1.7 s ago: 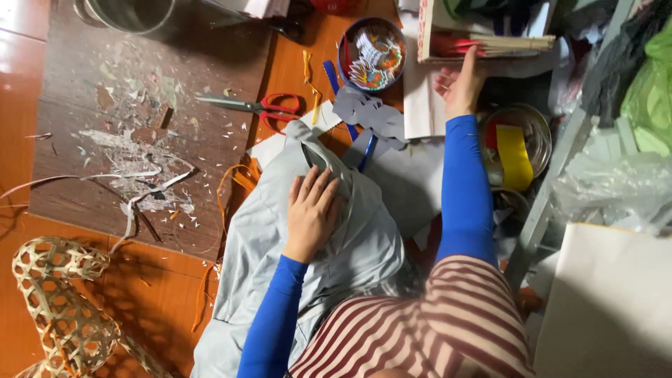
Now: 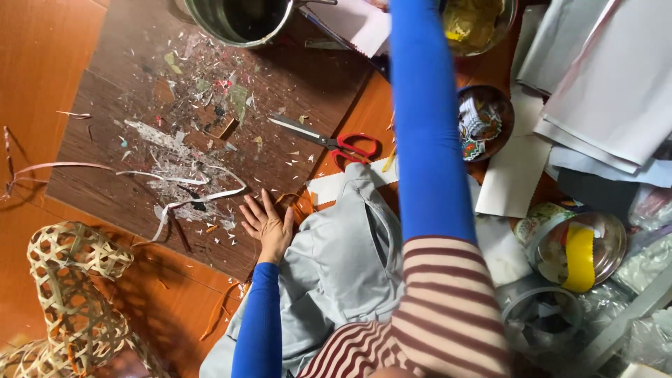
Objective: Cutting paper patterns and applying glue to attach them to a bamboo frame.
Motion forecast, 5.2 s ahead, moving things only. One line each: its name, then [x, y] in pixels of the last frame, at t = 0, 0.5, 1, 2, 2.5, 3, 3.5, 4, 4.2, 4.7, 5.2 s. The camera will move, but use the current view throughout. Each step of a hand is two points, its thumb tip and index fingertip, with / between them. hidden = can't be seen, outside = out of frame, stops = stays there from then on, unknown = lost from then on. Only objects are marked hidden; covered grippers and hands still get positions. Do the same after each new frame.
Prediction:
creased grey paper sheet with cut edge: hidden hidden [339, 54] [315, 342] [435, 250] [471, 185] [417, 154] stops
folded stack of grey film-strip-print paper: [499, 250] [499, 250] [499, 250] [499, 250] [499, 250] [499, 250] [487, 220] [481, 196] [491, 191] [506, 191] [552, 194]
left hand: [293, 209]/[263, 191] [286, 204]/[259, 188] [288, 200]/[262, 184] [330, 309]/[334, 289] [366, 295]/[382, 282] [448, 335]/[457, 315] [453, 345]/[464, 332] [292, 298]/[290, 291] [284, 289]/[283, 284] [273, 298]/[271, 291] [276, 299]/[274, 293]

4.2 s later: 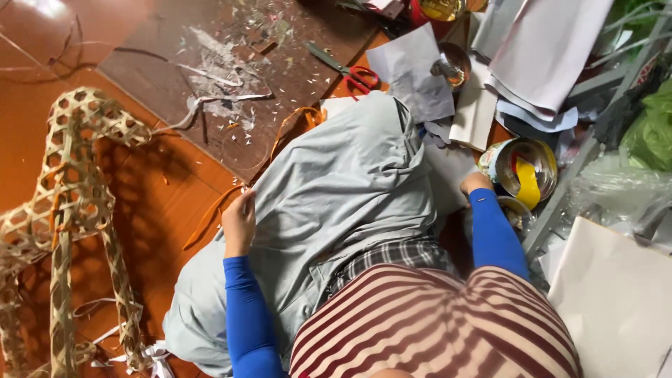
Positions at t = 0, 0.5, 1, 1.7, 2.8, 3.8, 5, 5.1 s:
folded stack of grey film-strip-print paper: [449, 176] [464, 169] [531, 67] [229, 154] [243, 164] [225, 173] [233, 163] [231, 162]
left hand: [253, 195]/[252, 190] [246, 187]/[245, 180] [248, 190]/[248, 183] [206, 198]/[209, 189] [244, 193]/[245, 193] [237, 189]/[243, 185] [254, 188]/[248, 183] [253, 188]/[248, 184]
right hand: [465, 184]/[470, 185] [458, 188]/[460, 187] [514, 114]/[508, 115] [290, 125]/[280, 118] [319, 329]/[303, 357] [259, 203]/[253, 198] [259, 187]/[262, 185] [258, 187]/[261, 186]

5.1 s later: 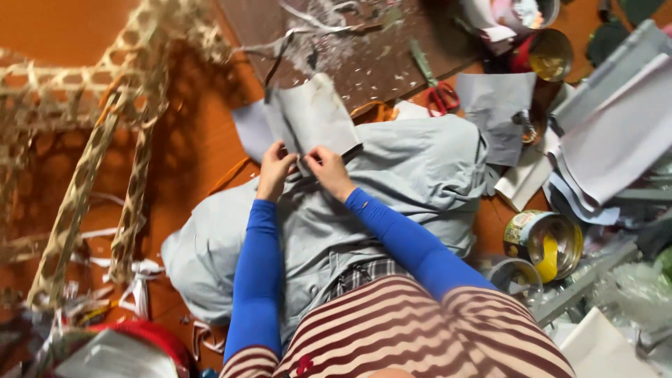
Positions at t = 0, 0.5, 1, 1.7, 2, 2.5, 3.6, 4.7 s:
folded stack of grey film-strip-print paper: [297, 121] [301, 121] [300, 119] [302, 119] [302, 118] [303, 118] [309, 121] [316, 104]
folded grey paper sheets with faint floral print: hidden hidden hidden hidden hidden hidden [405, 86] [462, 71]
left hand: [297, 153]/[292, 148] [300, 150]/[301, 146] [301, 150]/[300, 147] [298, 149]/[295, 147] [298, 148]/[296, 147] [294, 147]/[292, 148] [293, 154]/[282, 133] [396, 182]/[380, 127]
right hand: [307, 155]/[310, 155] [308, 155]/[309, 159] [309, 156]/[309, 159] [307, 160]/[307, 158] [308, 162]/[312, 161] [306, 163]/[302, 141] [437, 91]/[447, 79] [432, 124]/[456, 114]

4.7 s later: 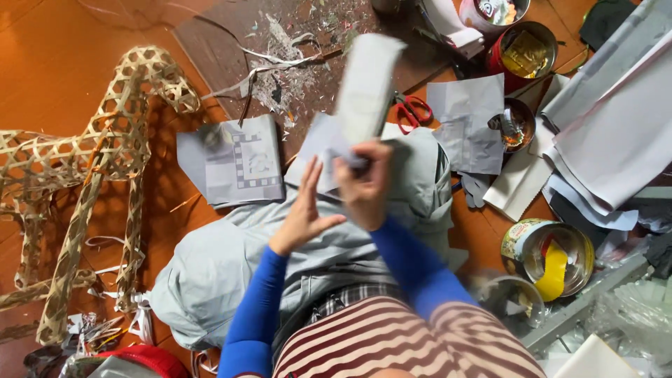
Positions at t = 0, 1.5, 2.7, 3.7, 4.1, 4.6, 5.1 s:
folded grey paper sheets with faint floral print: [357, 110] [387, 137] [388, 189] [297, 232] [299, 237] [311, 242] [298, 247]
left hand: [340, 212]/[313, 163] [306, 204]/[303, 203] [348, 246]/[344, 256] [262, 249]/[270, 235] [264, 248]/[272, 240] [270, 249]/[275, 236] [272, 263]/[290, 244]
right hand: [341, 162]/[359, 150] [469, 166]/[457, 155] [433, 201]/[434, 200] [354, 246]/[342, 240] [356, 240]/[330, 232] [332, 237]/[326, 226] [332, 241]/[310, 239]

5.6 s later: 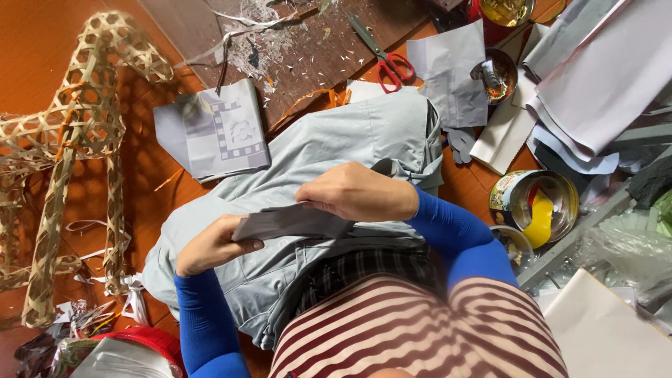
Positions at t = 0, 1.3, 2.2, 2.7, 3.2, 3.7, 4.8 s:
red-handled scissors: [381, 56] [381, 56] [379, 46] [383, 43] [386, 122] [370, 242] [371, 232]
folded grey paper sheets with faint floral print: [292, 223] [233, 142] [217, 109] [208, 111] [195, 110] [194, 133] [250, 151]
left hand: [264, 243]/[267, 235] [198, 204]/[198, 198] [223, 166]/[215, 150] [219, 170]/[208, 153] [213, 183]/[197, 164] [209, 203]/[195, 185] [220, 215]/[212, 201]
right hand: [316, 208]/[305, 200] [296, 151]/[289, 140] [389, 79]/[396, 69] [397, 63]/[402, 50] [387, 139]/[381, 126] [410, 249]/[364, 219] [412, 216]/[360, 219]

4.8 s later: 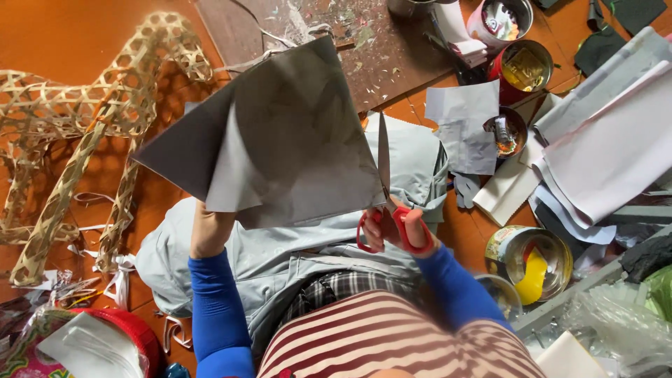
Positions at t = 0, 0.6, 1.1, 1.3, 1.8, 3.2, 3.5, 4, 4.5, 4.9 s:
red-handled scissors: [387, 207] [385, 196] [386, 189] [389, 184] [416, 177] [412, 186] [408, 173] [413, 190] [411, 186] [410, 180]
folded grey paper sheets with faint floral print: [278, 142] [290, 156] [298, 170] [299, 178] [258, 174] [318, 239] [319, 217] [311, 185] [312, 189] [321, 173]
left hand: [239, 194]/[235, 180] [252, 207]/[250, 199] [257, 213]/[256, 200] [255, 215]/[257, 204] [230, 221]/[229, 209] [263, 245]/[279, 227] [243, 213]/[243, 196] [273, 219]/[275, 201] [280, 224]/[286, 215] [285, 209]/[286, 196]
right hand: [422, 212]/[370, 215] [408, 201]/[363, 201] [401, 196]/[364, 180] [411, 193]/[368, 176] [398, 186]/[416, 176] [373, 223]/[336, 210] [377, 204]/[363, 193] [371, 197]/[362, 193] [371, 198]/[362, 191] [372, 192]/[365, 185]

